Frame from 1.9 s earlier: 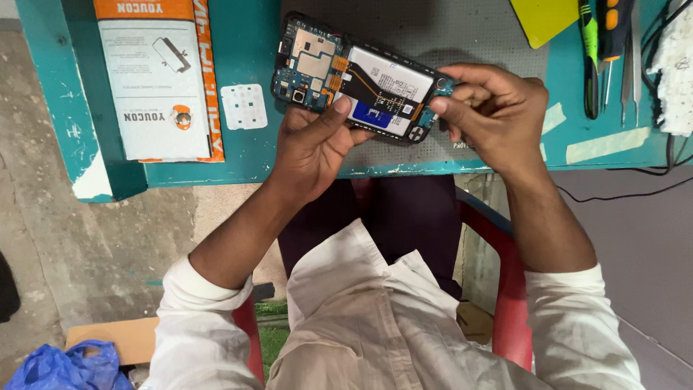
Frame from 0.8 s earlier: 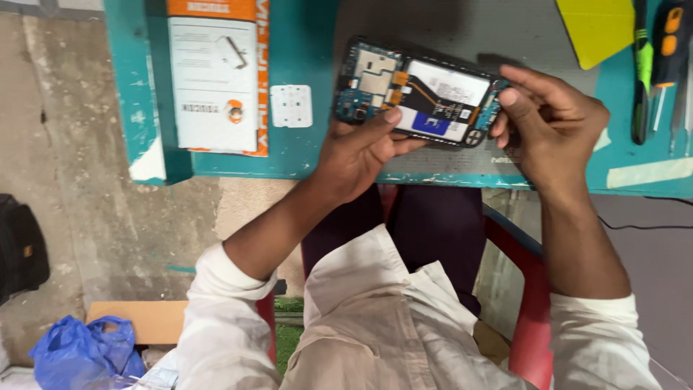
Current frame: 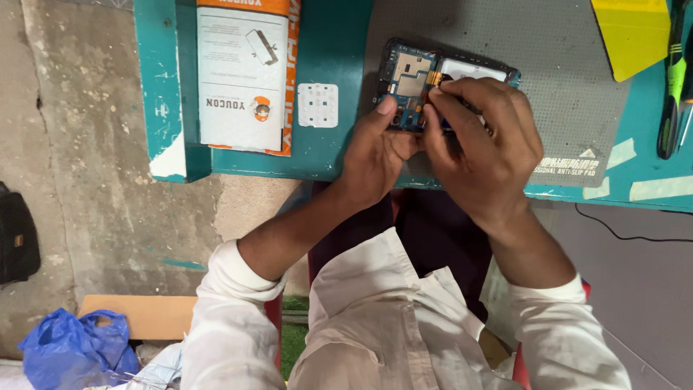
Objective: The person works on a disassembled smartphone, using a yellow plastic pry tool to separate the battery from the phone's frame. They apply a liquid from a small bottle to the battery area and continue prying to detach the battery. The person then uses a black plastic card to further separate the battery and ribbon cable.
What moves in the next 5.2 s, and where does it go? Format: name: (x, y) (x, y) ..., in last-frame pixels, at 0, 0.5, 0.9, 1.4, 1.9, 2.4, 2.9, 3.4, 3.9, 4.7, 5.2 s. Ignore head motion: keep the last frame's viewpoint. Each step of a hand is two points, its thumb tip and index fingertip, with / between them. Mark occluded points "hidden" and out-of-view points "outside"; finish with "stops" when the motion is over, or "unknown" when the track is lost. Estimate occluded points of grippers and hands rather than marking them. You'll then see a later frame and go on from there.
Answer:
disassembled smartphone: (444, 87) (445, 87) (445, 90) (431, 143) (443, 136) (447, 134) (445, 135) (448, 133) (448, 134) (441, 117) (435, 105)
phone ribbon cable: (436, 79) (436, 80) (437, 106) (440, 137) (450, 142) (454, 139) (454, 140) (459, 140) (460, 145) (451, 137) (444, 123)
left hand: (384, 101)/(427, 96) (390, 104)/(430, 103) (392, 113)/(426, 106) (369, 123)/(414, 117) (378, 111)/(423, 113) (390, 105)/(436, 101) (391, 110)/(439, 105) (394, 109)/(439, 111) (396, 107)/(437, 104) (385, 94)/(425, 88) (401, 111)/(428, 94)
right hand: (427, 103)/(436, 93) (426, 103)/(433, 91) (422, 114)/(431, 109) (424, 148)/(421, 133) (426, 128)/(425, 110) (433, 125)/(433, 111) (431, 125)/(433, 115) (434, 123)/(435, 115) (431, 125)/(436, 114) (441, 107)/(436, 95) (439, 103)/(438, 83)

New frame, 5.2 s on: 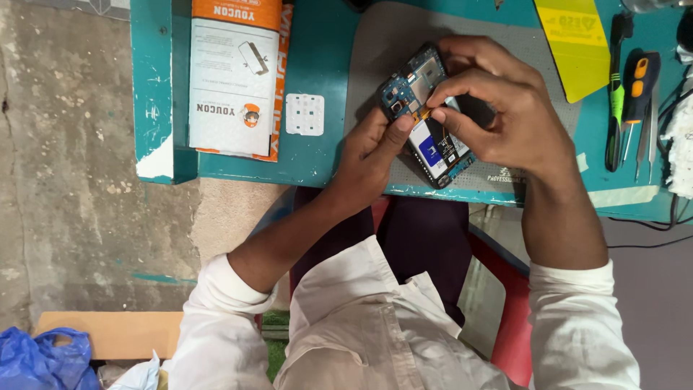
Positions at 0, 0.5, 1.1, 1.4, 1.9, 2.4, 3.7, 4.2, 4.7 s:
left hand: (401, 120)/(422, 107) (406, 123)/(423, 112) (406, 122)/(422, 113) (405, 122)/(420, 112) (405, 124)/(421, 113) (406, 127)/(420, 119) (403, 128)/(415, 123) (404, 128)/(421, 115) (400, 126)/(418, 120)
right hand: (434, 116)/(436, 98) (431, 104)/(430, 95) (438, 105)/(438, 98) (448, 110)/(451, 84) (444, 103)/(452, 88) (446, 103)/(454, 85) (452, 95)/(449, 87) (445, 98)/(445, 85) (419, 130)/(427, 113)

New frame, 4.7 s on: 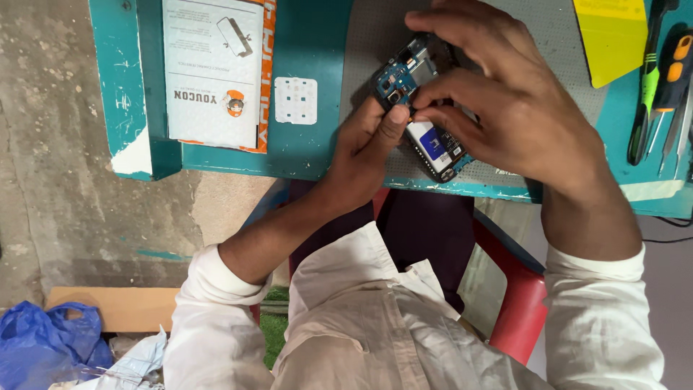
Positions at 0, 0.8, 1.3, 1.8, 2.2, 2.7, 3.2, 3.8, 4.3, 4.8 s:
disassembled smartphone: (426, 106) (432, 115) (421, 108) (424, 97) (430, 95) (424, 95) (421, 97) (415, 77) stops
phone ribbon cable: (446, 135) (443, 133) (441, 132) (447, 126) (440, 111) (439, 119) (480, 154) (510, 153) (523, 173) hidden
left hand: (398, 112)/(421, 102) (401, 108)/(419, 102) (397, 115)/(414, 103) (397, 104)/(418, 92) (390, 102)/(415, 92) (385, 102)/(409, 86) (371, 98)/(398, 83) (364, 94)/(390, 77) (371, 101)/(391, 76) (372, 103)/(394, 77)
right hand: (419, 119)/(428, 101) (430, 124)/(430, 105) (418, 111)/(429, 101) (416, 107)/(435, 96) (458, 88)/(459, 53) (458, 98)/(463, 79) (508, 146)/(492, 130) (498, 144)/(461, 116) (442, 122)/(449, 93) (446, 123)/(463, 102)

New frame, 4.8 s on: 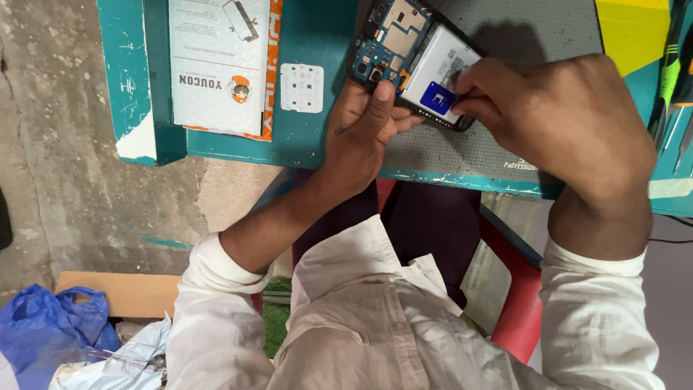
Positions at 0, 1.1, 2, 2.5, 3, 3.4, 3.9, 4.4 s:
phone ribbon cable: hidden hidden (518, 160) (524, 157) (522, 140) (514, 141) (505, 151) (481, 107)
left hand: (381, 86)/(405, 62) (373, 81)/(395, 64) (357, 71)/(395, 63) (357, 73)/(396, 68) (355, 71)/(395, 63) (356, 76)/(391, 63) (373, 86)/(404, 76) (389, 94)/(415, 92)
right hand: (458, 107)/(475, 84) (438, 105)/(450, 72) (464, 99)/(481, 42) (473, 107)/(482, 39) (494, 129)/(474, 52) (484, 121)/(472, 65) (455, 114)/(448, 33) (457, 155)/(428, 70)

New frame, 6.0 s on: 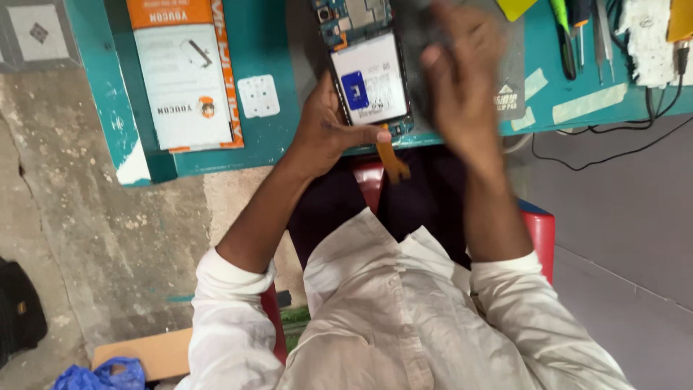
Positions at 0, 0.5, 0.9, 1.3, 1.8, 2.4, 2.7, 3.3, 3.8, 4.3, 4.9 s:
disassembled smartphone: (363, 60) (354, 59) (341, 59) (346, 60) (351, 65) (359, 71) stops
yellow plastic pry sheet: (516, 8) outside (501, 25) (492, 37) (488, 98) (467, 120) (446, 122) (480, 77) (471, 61) stops
phone ribbon cable: (391, 158) (394, 155) (388, 142) (389, 138) (388, 136) (388, 142) (388, 144) (385, 144) (382, 147) (384, 152) (382, 156)
left hand: (388, 138)/(368, 74) (386, 134)/(353, 63) (382, 124)/(358, 77) (384, 120)/(354, 76) (385, 121)/(359, 79) (389, 124)/(360, 78) (389, 125)/(359, 80) (385, 126)/(360, 80) (381, 127)/(359, 83) (382, 126)/(360, 83) (382, 129)/(365, 83)
right hand: (425, 62)/(437, 20) outside (504, 5)/outside (441, 74)/(491, 34) (422, 84)/(436, 82) (420, 91)/(435, 88) (413, 87)/(429, 93) (408, 88)/(429, 80) (400, 82)/(427, 67) (401, 82)/(421, 70) (397, 79)/(414, 72)

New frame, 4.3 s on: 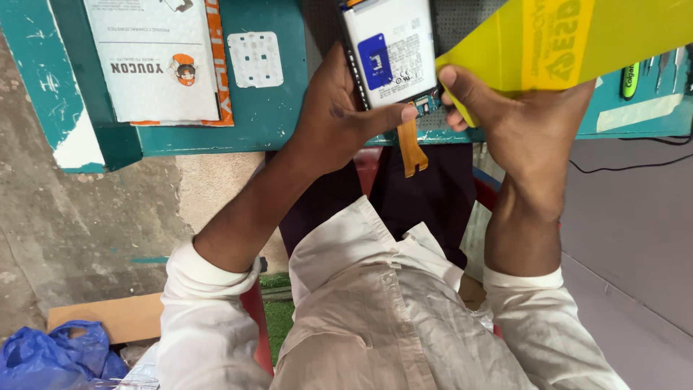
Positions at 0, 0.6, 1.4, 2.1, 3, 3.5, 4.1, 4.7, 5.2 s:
disassembled smartphone: (389, 38) (396, 39) (384, 50) (392, 52) (391, 21) (391, 14) (398, 18) (407, 21) (409, 23)
yellow plastic pry sheet: (568, 43) (564, 41) (567, 52) (533, 84) (543, 17) (569, 10) (575, 9) (584, 28) (553, 33)
phone ribbon cable: (410, 146) (407, 151) (424, 172) (406, 156) (418, 148) (415, 150) (425, 144) (436, 149) (426, 154)
left hand: (413, 115)/(391, 53) (413, 118)/(397, 54) (357, 67)/(410, 37) (317, 25)/(425, 30) outside outside outside outside outside
right hand: (451, 62)/(481, 47) (448, 57)/(471, 49) (443, 87)/(462, 82) (435, 85)/(446, 81) (443, 33)/(447, 47) (443, 42)/(446, 52) (448, 33)/(452, 50) (455, 41)/(471, 36) (452, 47)/(487, 37)

